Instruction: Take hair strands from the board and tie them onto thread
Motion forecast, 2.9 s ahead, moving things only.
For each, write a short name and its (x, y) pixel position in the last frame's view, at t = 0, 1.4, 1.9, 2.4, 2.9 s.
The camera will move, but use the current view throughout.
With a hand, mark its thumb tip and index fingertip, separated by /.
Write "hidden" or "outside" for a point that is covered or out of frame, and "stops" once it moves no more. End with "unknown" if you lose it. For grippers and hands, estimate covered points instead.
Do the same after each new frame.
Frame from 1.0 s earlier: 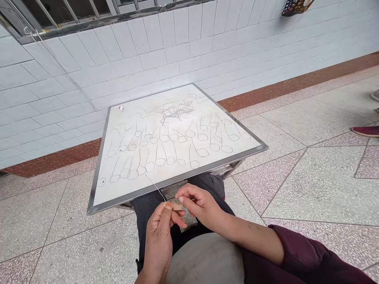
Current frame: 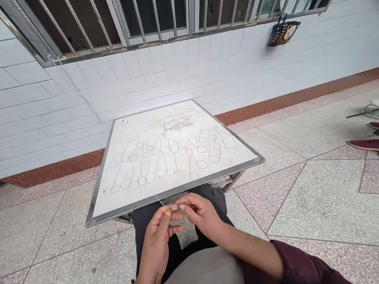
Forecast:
thin wire strand: (161, 202) (165, 199) (165, 198) (167, 196) (172, 197)
left hand: (170, 210)/(176, 207) (169, 211)/(174, 210) (168, 209)/(172, 216) (169, 208)/(172, 219) (173, 210)/(178, 217)

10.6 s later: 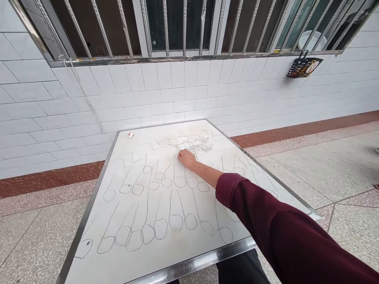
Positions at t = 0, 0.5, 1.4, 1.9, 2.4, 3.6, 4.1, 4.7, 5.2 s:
small wooden stick: hidden hidden (184, 252) outside outside outside outside outside outside
right hand: (177, 157)/(179, 155) (189, 143)/(188, 142) outside outside outside outside outside outside outside

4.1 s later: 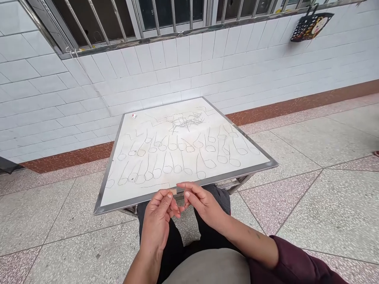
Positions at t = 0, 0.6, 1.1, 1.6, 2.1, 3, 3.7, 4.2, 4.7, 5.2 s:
small wooden stick: (172, 192) (179, 203) (180, 206) (188, 214) (192, 218) (191, 220) (177, 213) (178, 217) (180, 222) (175, 214)
thin wire strand: (179, 198) hidden hidden (184, 205) (186, 201) (190, 202) (168, 196) (168, 205) (171, 203) (164, 202)
left hand: (173, 193)/(175, 198) (179, 199)/(182, 209) (181, 202)/(184, 212) (186, 210)/(191, 219) (188, 208)/(194, 221) (189, 212)/(196, 225) (172, 209)/(179, 214) (173, 213)/(181, 222) (177, 213)/(182, 225) (173, 209)/(177, 220)
right hand: (186, 193)/(177, 187) (180, 199)/(177, 207) (185, 211)/(172, 199) (183, 201)/(177, 202) (186, 202)/(185, 199) (193, 182)/(196, 181) (182, 210)/(178, 204) (182, 210)/(176, 213) (184, 211)/(177, 217) (181, 213)/(177, 211)

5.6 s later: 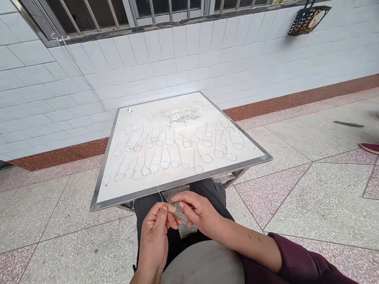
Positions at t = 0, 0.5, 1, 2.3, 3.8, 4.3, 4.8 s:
small wooden stick: (171, 208) (178, 209) (176, 208) (175, 202) (170, 204) (170, 207) (176, 208)
left hand: (168, 203)/(171, 217) (174, 204)/(181, 220) (175, 204)/(179, 215) (171, 206)/(178, 200) (168, 203)/(173, 206) (166, 206)/(171, 209) (175, 207)/(180, 211)
right hand: (179, 205)/(172, 203) (180, 201)/(175, 205) (180, 201)/(176, 203) (184, 199)/(179, 197) (179, 207)/(174, 199) (180, 207)/(174, 203) (180, 203)/(174, 205)

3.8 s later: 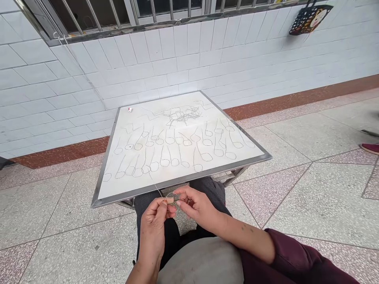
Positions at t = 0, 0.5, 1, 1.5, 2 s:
thin wire strand: (159, 192) (158, 192) (167, 192) (168, 192) (165, 193)
left hand: (167, 200)/(172, 202) (166, 202)/(170, 205) (174, 203)/(179, 207) (175, 203)/(180, 208) (168, 206)/(175, 210)
right hand: (178, 203)/(174, 196) (179, 203)/(174, 200) (180, 200)/(174, 201) (179, 200)/(174, 204) (176, 200)/(173, 205)

